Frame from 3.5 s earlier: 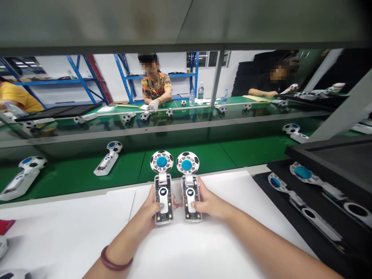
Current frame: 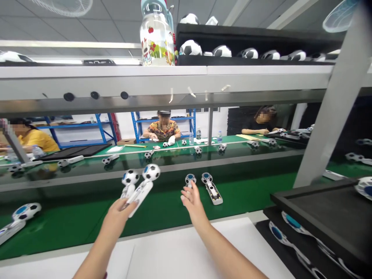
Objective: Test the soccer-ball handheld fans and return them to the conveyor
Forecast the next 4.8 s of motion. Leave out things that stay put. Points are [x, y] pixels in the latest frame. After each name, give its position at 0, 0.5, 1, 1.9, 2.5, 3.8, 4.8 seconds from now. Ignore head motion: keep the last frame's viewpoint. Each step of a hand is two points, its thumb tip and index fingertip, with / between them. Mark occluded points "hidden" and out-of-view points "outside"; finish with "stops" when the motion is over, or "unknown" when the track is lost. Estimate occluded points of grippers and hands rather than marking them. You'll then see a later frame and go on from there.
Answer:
soccer-ball handheld fan: [191, 186] [215, 185] [258, 184] stops
soccer-ball handheld fan: [144, 188] [185, 208] [185, 211] [174, 223] stops
soccer-ball handheld fan: [128, 187] [160, 210] [159, 227] [157, 223] stops
left hand: [134, 199]/[131, 199] [170, 211]/[162, 192] [147, 198]/[162, 202] [164, 230]/[161, 218] [164, 230]/[161, 216] [161, 235]/[160, 220] [162, 239]/[161, 220]
right hand: [184, 195]/[192, 182] [183, 185]/[183, 180] [188, 183]/[181, 191] [176, 233]/[176, 218] [175, 234]/[176, 217] [176, 237]/[177, 216] [177, 241]/[177, 215]

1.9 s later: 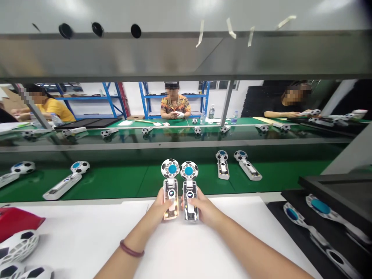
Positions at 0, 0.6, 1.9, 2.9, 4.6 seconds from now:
soccer-ball handheld fan: [190, 191] [190, 191] [190, 192] [190, 191] [242, 159]
soccer-ball handheld fan: [170, 189] [171, 189] [169, 188] [171, 189] [198, 165]
left hand: [176, 196]/[171, 185] [175, 195]/[172, 184] [172, 199]/[171, 187] [174, 203]/[172, 187] [201, 163]/[195, 160]
right hand: [187, 200]/[187, 187] [187, 200]/[187, 186] [188, 203]/[188, 186] [188, 206]/[188, 185] [221, 159]/[223, 156]

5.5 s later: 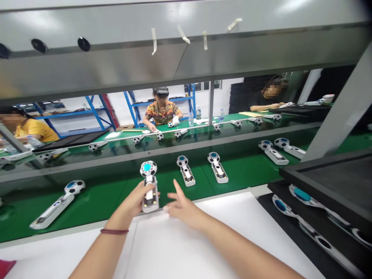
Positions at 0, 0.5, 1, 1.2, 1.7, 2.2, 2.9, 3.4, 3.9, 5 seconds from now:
soccer-ball handheld fan: [149, 186] [162, 195] [160, 208] [160, 208] [159, 208] [160, 207] [160, 205] [161, 205] [162, 206] hidden
left hand: [158, 185]/[154, 184] [153, 176]/[165, 184] [170, 213]/[164, 197] [171, 214]/[165, 197] [161, 205]/[163, 196] [172, 214]/[167, 193] [169, 216]/[164, 194] [172, 221]/[164, 195] [172, 220]/[164, 195] unknown
right hand: [165, 207]/[175, 180] [164, 236]/[174, 187] [163, 246]/[170, 200] [162, 247]/[164, 202] [161, 249]/[162, 204] [159, 244]/[162, 208] [161, 244]/[170, 200] [163, 244]/[171, 199] [163, 244]/[171, 199] [167, 224]/[161, 217]

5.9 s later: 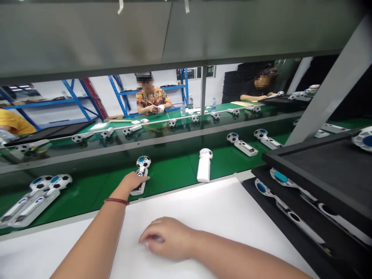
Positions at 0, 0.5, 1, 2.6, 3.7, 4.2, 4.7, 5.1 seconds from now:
soccer-ball handheld fan: [140, 174] [138, 221] [140, 224] [162, 214] hidden hidden hidden [190, 148]
soccer-ball handheld fan: [26, 199] [26, 199] [26, 199] [26, 199] [26, 199] [81, 191] [99, 175] [81, 174]
soccer-ball handheld fan: [42, 200] [42, 200] [42, 200] [42, 200] [42, 200] [97, 189] [114, 176] [77, 197]
left hand: [151, 177]/[142, 176] [172, 208]/[163, 195] [173, 221]/[167, 198] [174, 225]/[168, 198] [156, 208]/[160, 204] [122, 186]/[118, 182] [128, 182]/[123, 178] [138, 187]/[130, 164]
right hand: [149, 243]/[139, 245] [161, 182]/[168, 168] [163, 187]/[167, 173] [160, 202]/[156, 201] unknown

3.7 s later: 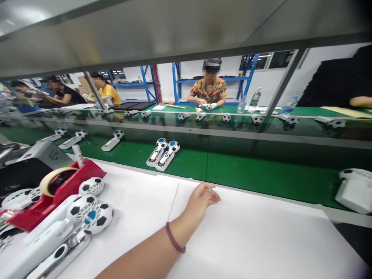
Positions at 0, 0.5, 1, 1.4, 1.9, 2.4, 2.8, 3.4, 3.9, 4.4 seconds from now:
soccer-ball handheld fan: [156, 152] [164, 151] [176, 145] [220, 141] [211, 187] [207, 181] [211, 184] [209, 184] stops
soccer-ball handheld fan: [168, 156] [175, 154] [189, 149] [250, 162] [265, 194] [247, 184] [248, 183] [243, 186] stops
left hand: [214, 191]/[217, 190] [181, 159]/[177, 155] [187, 158]/[182, 152] [221, 166]/[212, 142] [209, 161]/[202, 156] [212, 188]/[204, 174] [215, 193]/[210, 183] [215, 193]/[209, 182] stops

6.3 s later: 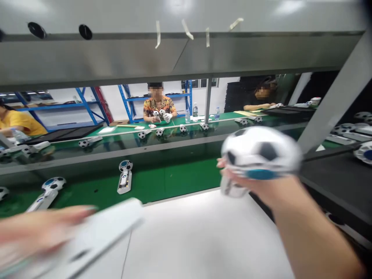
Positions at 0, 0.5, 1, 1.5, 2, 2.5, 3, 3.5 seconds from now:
soccer-ball handheld fan: hidden hidden [116, 164] [186, 160] stops
soccer-ball handheld fan: hidden hidden [236, 147] [207, 159] [217, 159] stops
soccer-ball handheld fan: [124, 177] [124, 177] [136, 173] [147, 170] [110, 174] [109, 185] [182, 176] [178, 191]
soccer-ball handheld fan: [46, 194] [46, 194] [46, 194] [46, 194] [46, 194] [94, 181] [159, 163] [159, 203]

